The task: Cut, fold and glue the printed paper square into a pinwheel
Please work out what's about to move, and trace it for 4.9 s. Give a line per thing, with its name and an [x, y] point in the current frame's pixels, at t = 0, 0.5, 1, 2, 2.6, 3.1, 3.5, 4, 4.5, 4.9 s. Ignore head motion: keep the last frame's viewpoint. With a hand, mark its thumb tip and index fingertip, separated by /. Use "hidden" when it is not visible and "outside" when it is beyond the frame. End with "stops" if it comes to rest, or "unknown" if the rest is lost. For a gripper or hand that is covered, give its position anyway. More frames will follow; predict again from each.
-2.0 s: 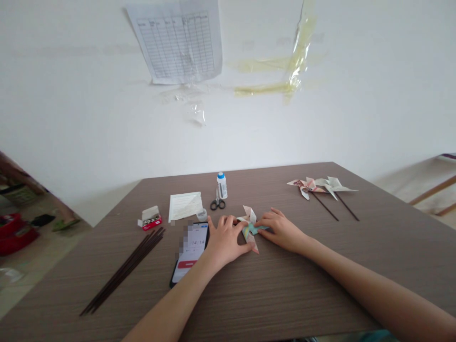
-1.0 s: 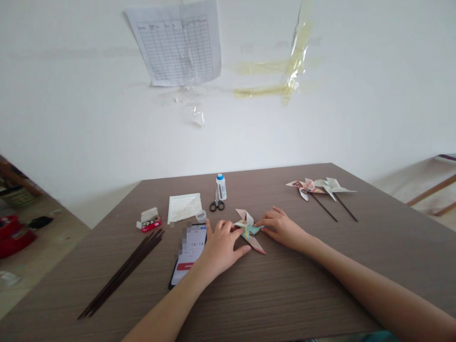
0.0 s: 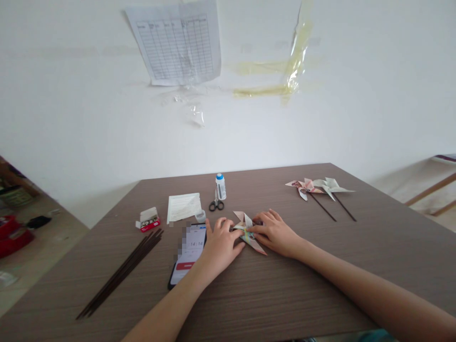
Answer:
left hand: [240, 242]/[245, 237] [239, 242]/[244, 236] [240, 243]/[244, 237] [239, 243]/[244, 235] [238, 243]/[244, 235] [240, 243]/[244, 236] [238, 238]/[244, 231] [233, 236]/[239, 231] stops
right hand: [254, 234]/[245, 232] [253, 236]/[242, 231] [252, 234]/[242, 229] [255, 231]/[244, 229] [253, 232]/[246, 233] [251, 233]/[242, 230] [252, 233]/[244, 231] [255, 232]/[244, 230] [259, 231]/[246, 222] [261, 225]/[249, 222]

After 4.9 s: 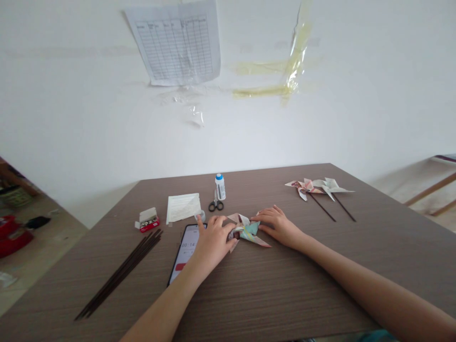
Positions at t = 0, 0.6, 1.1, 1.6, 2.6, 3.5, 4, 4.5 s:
left hand: [231, 239]/[237, 229] [233, 236]/[238, 228] [197, 218]/[200, 213] [147, 213]/[153, 218] [151, 215]/[155, 223] [153, 220]/[153, 226] [151, 218]/[152, 225] unknown
right hand: [260, 225]/[248, 222] [258, 223]/[247, 221] [268, 220]/[258, 216] [268, 219]/[259, 216] [267, 219]/[259, 215] [267, 220]/[259, 216] [267, 220]/[259, 216] [267, 217]/[259, 210]

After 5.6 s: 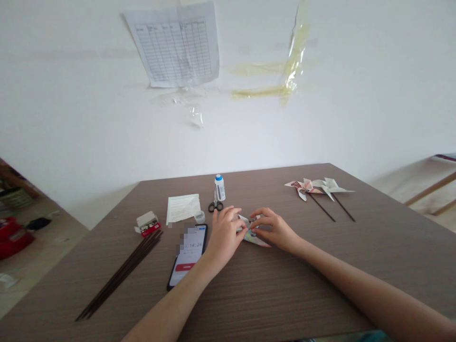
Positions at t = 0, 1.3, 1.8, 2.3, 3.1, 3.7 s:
left hand: [242, 228]/[247, 233] [247, 230]/[250, 231] [244, 230]/[247, 233] [244, 229]/[247, 231] [236, 225]/[235, 225] [237, 228]/[237, 229]

